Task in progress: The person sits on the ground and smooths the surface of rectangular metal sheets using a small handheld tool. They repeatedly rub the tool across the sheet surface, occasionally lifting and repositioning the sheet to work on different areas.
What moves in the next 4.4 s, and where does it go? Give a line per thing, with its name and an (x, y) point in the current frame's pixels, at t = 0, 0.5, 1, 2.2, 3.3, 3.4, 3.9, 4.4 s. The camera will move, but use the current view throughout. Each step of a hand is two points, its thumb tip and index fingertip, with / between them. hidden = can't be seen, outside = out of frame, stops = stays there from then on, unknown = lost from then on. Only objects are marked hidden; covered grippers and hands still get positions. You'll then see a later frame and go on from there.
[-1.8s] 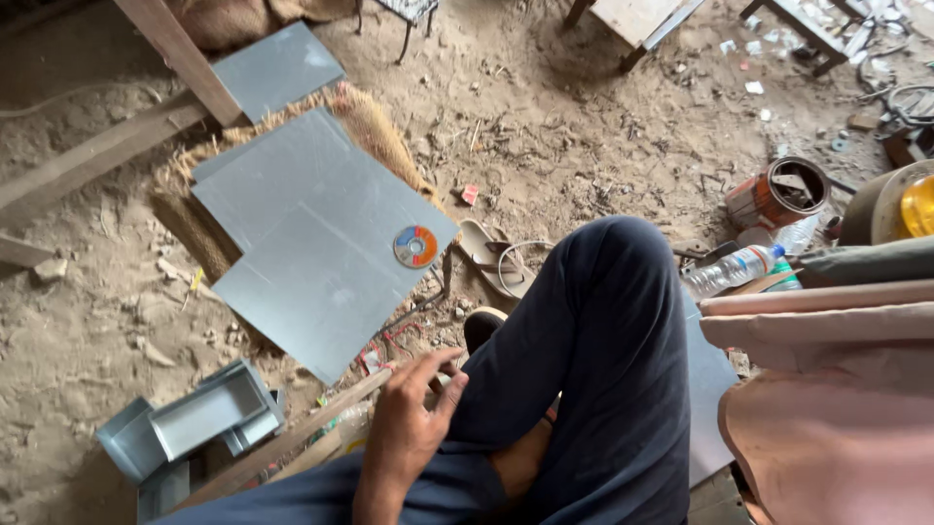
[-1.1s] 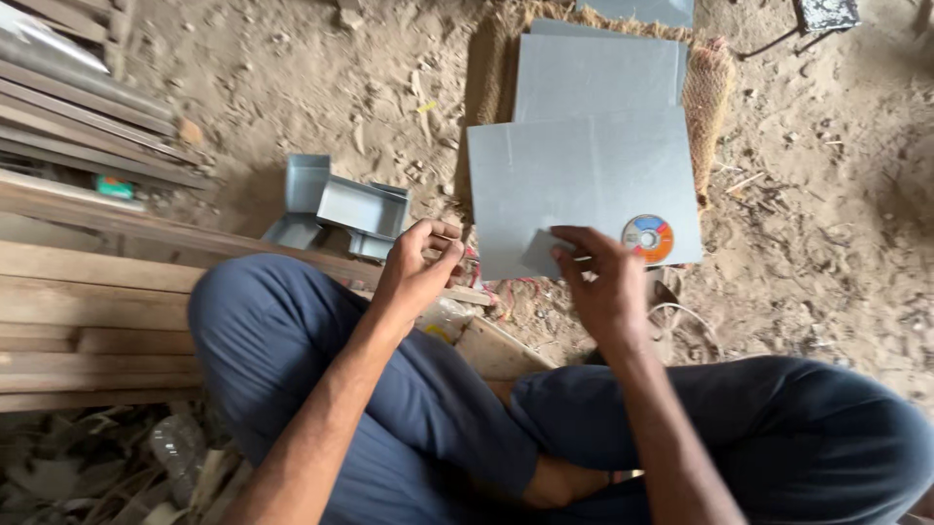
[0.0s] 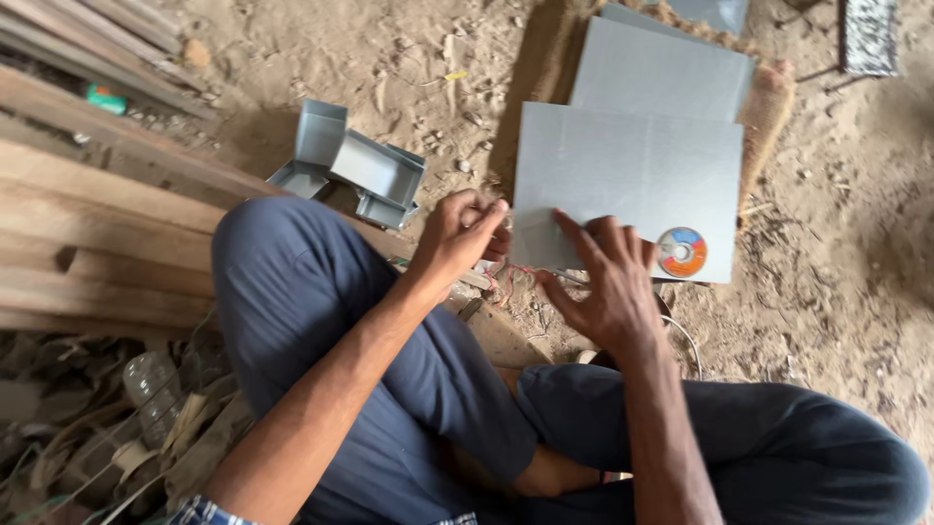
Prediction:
small orange and blue abrasive disc: (680, 252) (680, 252) (680, 252) (680, 252) (677, 256) (691, 265) (592, 223) (581, 221)
left hand: (502, 205)/(499, 223) (502, 210)/(502, 223) (506, 209)/(506, 223) (502, 207)/(506, 218) (547, 248)/(537, 237) (547, 249)/(536, 235) (542, 240)/(541, 233) (539, 235)/(540, 227)
right hand: (535, 279)/(563, 214) (532, 278)/(556, 229) (531, 282)/(557, 227) (535, 282)/(556, 231) (677, 264)/(729, 250) (677, 259)/(715, 251) (588, 208)/(593, 191) (567, 202)/(580, 190)

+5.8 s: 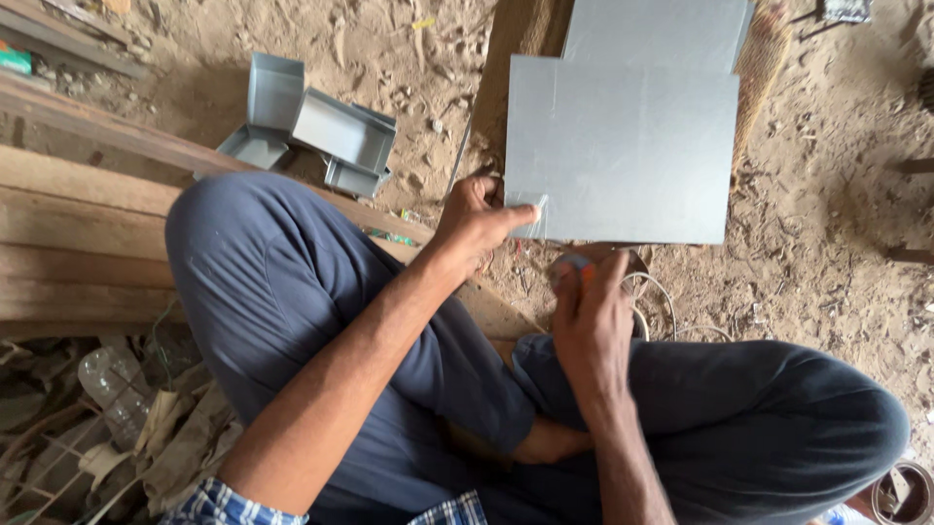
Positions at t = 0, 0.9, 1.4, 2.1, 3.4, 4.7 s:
large rectangular metal sheet: (619, 152) (620, 154) (619, 160) (620, 166) (607, 182) (590, 188)
small orange and blue abrasive disc: (572, 276) (569, 187) (557, 292) (572, 209) (690, 271) (528, 172)
small square metal piece: (527, 216) (526, 218) (531, 223) (527, 226) (488, 192) (487, 185)
left hand: (531, 214)/(518, 199) (529, 220)/(526, 213) (530, 219)/(511, 193) (533, 227)/(523, 225) (493, 190)/(472, 160) (498, 185)/(487, 183)
right hand: (571, 262)/(594, 248) (563, 184)/(579, 168) (555, 275)/(584, 250) (570, 207)/(589, 192) (683, 267)/(682, 253) (528, 182)/(539, 183)

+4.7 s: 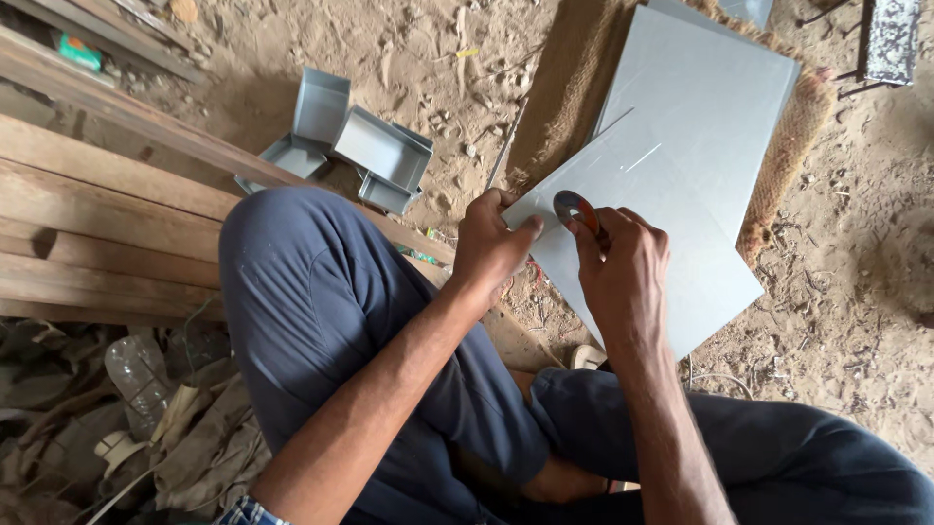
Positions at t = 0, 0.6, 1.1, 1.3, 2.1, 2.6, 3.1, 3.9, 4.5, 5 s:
large rectangular metal sheet: (635, 233) (643, 247) (634, 239) (634, 239) (641, 250) (639, 240) (645, 251) (643, 266) (642, 224) (642, 224)
small orange and blue abrasive disc: (576, 213) (549, 178) (588, 219) (583, 216) (580, 169) (575, 206) (558, 185) (598, 252) (876, 364) (863, 352)
small square metal piece: (527, 216) (527, 216) (530, 219) (529, 216) (530, 219) (530, 216) (533, 221) (537, 235) (563, 85) (526, 144)
left hand: (538, 218)/(526, 213) (542, 224)/(532, 213) (541, 221)/(528, 215) (541, 220)/(526, 219) (545, 221)/(527, 223) (542, 222)/(527, 223) (548, 228)/(533, 228) (546, 237)/(535, 235) (563, 112)/(537, 87) (531, 146)/(521, 152)
right hand: (573, 221)/(584, 224) (557, 187)/(556, 183) (584, 231)/(593, 233) (579, 227)/(589, 230) (574, 187)/(574, 183) (573, 217)/(582, 221) (568, 200)/(571, 202) (610, 263)/(609, 260) (869, 368)/(865, 351) (860, 361)/(897, 338)

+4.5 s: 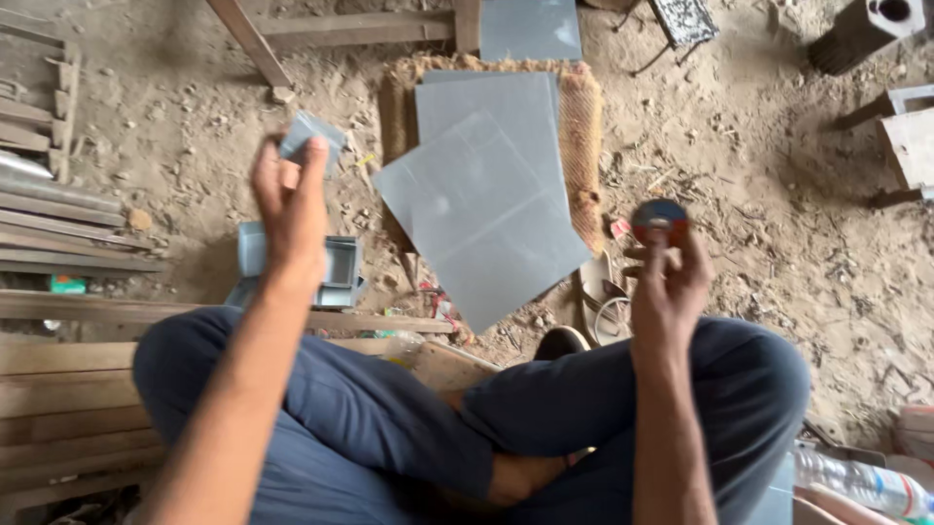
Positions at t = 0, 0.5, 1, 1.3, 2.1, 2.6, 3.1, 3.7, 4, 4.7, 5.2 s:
large rectangular metal sheet: (482, 219) (482, 219) (482, 219) (482, 219) (482, 219) (482, 219) (482, 219) (482, 210) (481, 212) (481, 182) (475, 185)
small orange and blue abrasive disc: (660, 223) (650, 219) (617, 229) (608, 231) (614, 224) (603, 222) (603, 229) (603, 234) (601, 238) (591, 218) (580, 211)
small square metal piece: (312, 143) (341, 191) (348, 190) (351, 194) (348, 198) (349, 201) (347, 200) (388, 222) (392, 229) (384, 209) (388, 210)
left hand: (319, 160)/(301, 152) (343, 191)/(343, 199) (347, 186)/(350, 192) (350, 187)/(353, 195) (348, 193)/(352, 200) (351, 196)/(352, 203) (348, 196)/(350, 203) (389, 223)/(393, 223) (390, 226)/(397, 227) (383, 205)/(389, 205) (387, 203)/(391, 210)
right hand: (653, 229)/(651, 218) (651, 227)/(667, 196) (623, 234)/(630, 214) (616, 236)/(620, 219) (624, 229)/(630, 202) (610, 227)/(615, 205) (609, 232)/(608, 209) (612, 240)/(624, 215) (610, 240)/(630, 221) (599, 223)/(614, 199) (585, 225)/(597, 191)

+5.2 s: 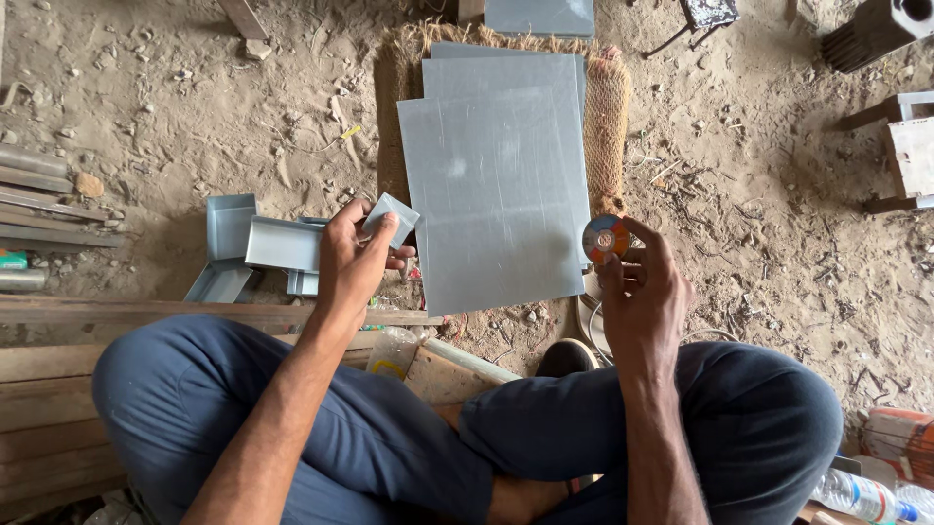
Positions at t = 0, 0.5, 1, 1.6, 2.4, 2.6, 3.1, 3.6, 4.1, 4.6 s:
small orange and blue abrasive disc: (606, 239) (600, 241) (618, 242) (618, 114) (660, 253) (655, 221) (630, 227) (625, 230) (617, 264) (625, 253)
right hand: (610, 255)/(627, 220) (608, 259)/(630, 221) (626, 248)/(629, 246) (618, 111)/(626, 118) (657, 250)/(660, 232) (656, 222)/(662, 211) (631, 227)/(648, 184) (632, 230)/(639, 191) (630, 262)/(626, 237) (632, 255)/(643, 227)

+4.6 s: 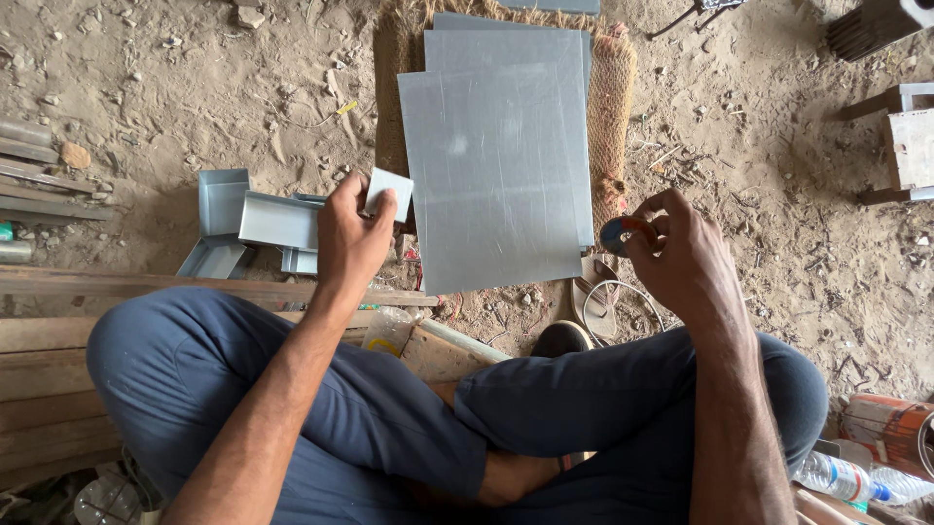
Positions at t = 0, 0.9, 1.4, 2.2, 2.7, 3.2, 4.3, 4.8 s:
large rectangular metal sheet: (490, 179) (501, 168) (513, 152) (516, 148) (510, 146) (513, 147) (515, 138) (514, 138)
small orange and blue abrasive disc: (628, 236) (644, 219) (645, 217) (636, 224) (610, 255) (607, 249) (621, 240) (632, 225)
left hand: (389, 188)/(387, 201) (386, 204)/(389, 213) (378, 203)/(394, 197) (379, 198)/(396, 190) stops
right hand: (635, 237)/(646, 210) (661, 219)/(670, 194) (664, 217)/(673, 192) (648, 225)/(657, 202) (618, 260)/(624, 252) (617, 250)/(627, 243) (626, 240)/(636, 232) (641, 228)/(649, 219)

